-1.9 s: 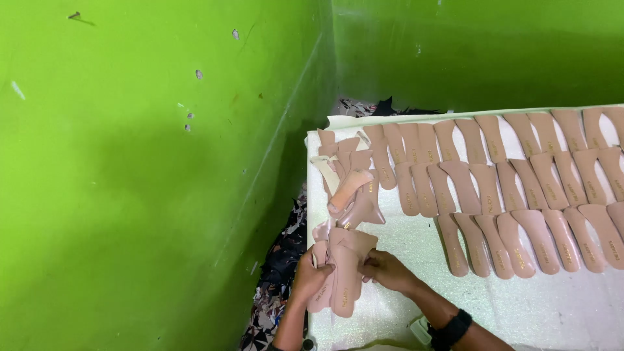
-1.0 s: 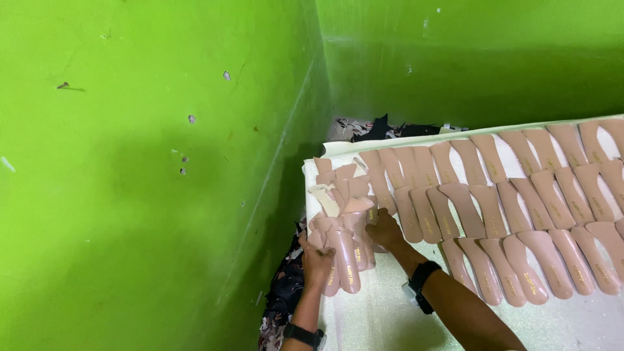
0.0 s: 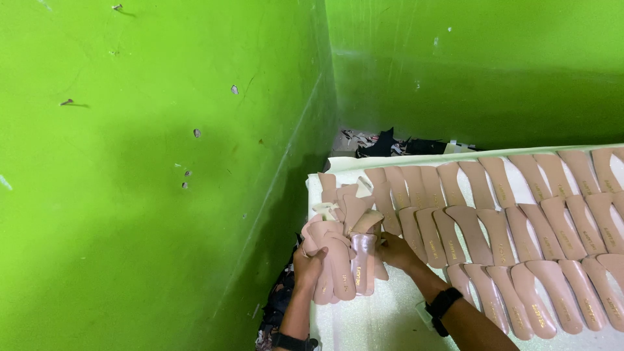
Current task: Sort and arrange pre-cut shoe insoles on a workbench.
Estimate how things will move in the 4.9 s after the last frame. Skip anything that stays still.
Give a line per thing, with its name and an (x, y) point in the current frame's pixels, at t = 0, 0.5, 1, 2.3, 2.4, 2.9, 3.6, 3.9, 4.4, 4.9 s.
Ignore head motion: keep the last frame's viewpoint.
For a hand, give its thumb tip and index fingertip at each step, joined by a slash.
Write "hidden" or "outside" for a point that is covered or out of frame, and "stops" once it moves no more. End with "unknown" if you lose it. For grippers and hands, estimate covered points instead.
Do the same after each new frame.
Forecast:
bunch of tan insoles: (331, 261) (344, 259) (345, 257) (344, 253) (345, 253) (344, 255) (344, 254) (341, 256) (338, 256) (326, 278)
tan insole with gold lettering: hidden hidden hidden hidden hidden hidden hidden (360, 265) (384, 269) (402, 350)
tan insole with gold lettering: hidden hidden hidden hidden hidden hidden hidden hidden (332, 248) (319, 277)
left hand: (326, 248)/(320, 237) (331, 247)/(316, 233) (328, 257)/(320, 235) (330, 264)/(317, 236) (330, 264)/(316, 236) (329, 265)/(314, 237) (328, 266)/(313, 237) (329, 266)/(314, 237) (325, 261)/(314, 236) (385, 315)/(380, 305)
right hand: (371, 246)/(376, 240) (381, 240)/(383, 240) (357, 234)/(358, 223) (358, 241)/(363, 236) (358, 241)/(362, 239) (362, 237)/(365, 234) (364, 243)/(361, 233) (367, 256)/(361, 244) (395, 254)/(388, 238) (398, 324)/(394, 308)

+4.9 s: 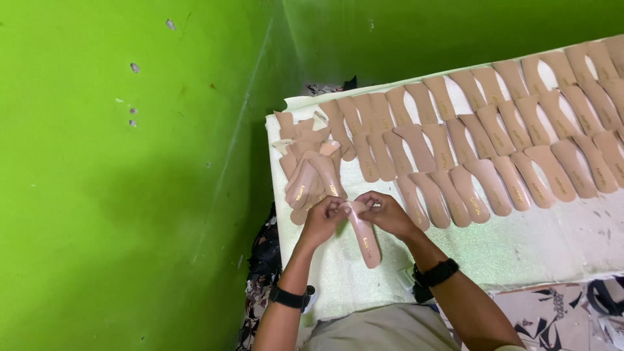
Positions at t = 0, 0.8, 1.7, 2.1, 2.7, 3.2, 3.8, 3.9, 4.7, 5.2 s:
tan insole with gold lettering: (364, 235) (382, 247) (513, 315) outside outside outside outside outside outside outside
left hand: (347, 208)/(344, 204) (362, 229)/(362, 224) (504, 300)/(501, 293) outside/(620, 342) outside outside outside outside outside outside
right hand: (359, 215)/(356, 204) (400, 270)/(397, 265) outside/(541, 345) outside outside outside outside outside outside outside

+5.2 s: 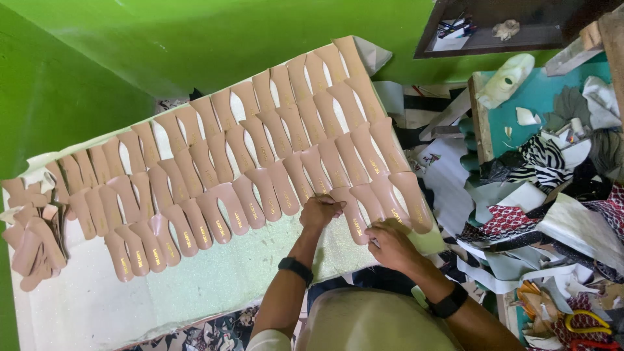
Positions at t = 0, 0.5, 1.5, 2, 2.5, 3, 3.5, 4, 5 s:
tan insole with gold lettering: (353, 214) (353, 218) (356, 219) (356, 218) (355, 215) (367, 220) stops
left hand: (344, 204)/(339, 209) (345, 207)/(340, 212) (348, 209)/(341, 215) (348, 207)/(341, 213) (348, 206)/(338, 210) (242, 258)/(248, 257) outside outside outside
right hand: (371, 243)/(367, 234) (370, 245)/(367, 240) (375, 244)/(372, 238) (375, 246)/(371, 236) (374, 246)/(371, 234) (370, 234)/(366, 221) (264, 301)/(261, 288) (149, 312)/(148, 302) (81, 285)/(87, 280)

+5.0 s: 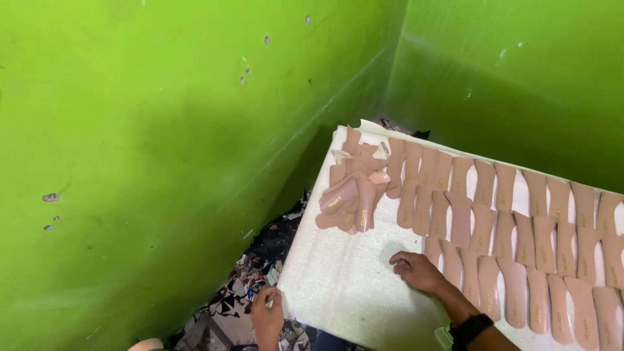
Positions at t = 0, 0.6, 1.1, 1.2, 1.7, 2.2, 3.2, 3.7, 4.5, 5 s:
tan insole with gold lettering: (366, 202) (369, 195) (371, 200) (375, 204) (382, 236) (428, 304) outside outside outside outside
left hand: (277, 295)/(277, 291) (292, 281)/(289, 276) (290, 282)/(289, 279) (286, 277)/(287, 274) (303, 262)/(304, 260) (418, 289)/(418, 282) outside outside outside outside
right hand: (397, 270)/(393, 265) (364, 211)/(382, 206) (373, 217)/(380, 219) (380, 222)/(382, 222) (386, 251)/(386, 249) (423, 311)/(420, 304) outside outside outside outside

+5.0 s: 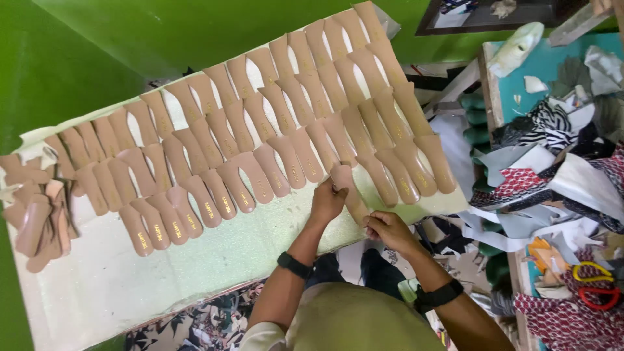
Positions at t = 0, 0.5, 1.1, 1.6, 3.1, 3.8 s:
tan insole with gold lettering: (352, 195) (358, 190) (364, 189) (368, 190) stops
left hand: (346, 189)/(340, 183) (355, 184)/(345, 182) (361, 186)/(350, 181) (365, 186)/(353, 184) (361, 184)/(360, 198) (364, 186)/(360, 198)
right hand: (366, 219)/(366, 228) (381, 228)/(381, 226) (384, 229)/(382, 221) (384, 231)/(379, 215) (390, 229)/(384, 212) (393, 228)/(386, 210)

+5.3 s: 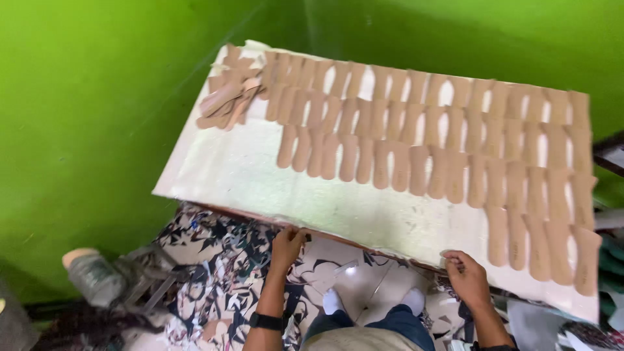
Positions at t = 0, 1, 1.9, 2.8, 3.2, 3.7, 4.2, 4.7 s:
tan insole with gold lettering: (221, 98) (221, 98) (236, 91) (249, 95) (247, 93) (236, 92) (237, 91) (245, 93)
left hand: (302, 232)/(302, 238) (204, 180)/(205, 182) (225, 104)/(225, 95) (233, 102)/(233, 93) (231, 95)/(232, 96) (218, 94)/(220, 95) (208, 85)/(211, 83) (215, 90)/(218, 90)
right hand: (449, 261)/(446, 254) (299, 161)/(299, 158) (257, 153)/(257, 145) (270, 149)/(273, 142) (267, 148)/(272, 142) (261, 147)/(266, 141) (234, 95)/(242, 90) (234, 97)/(235, 96)

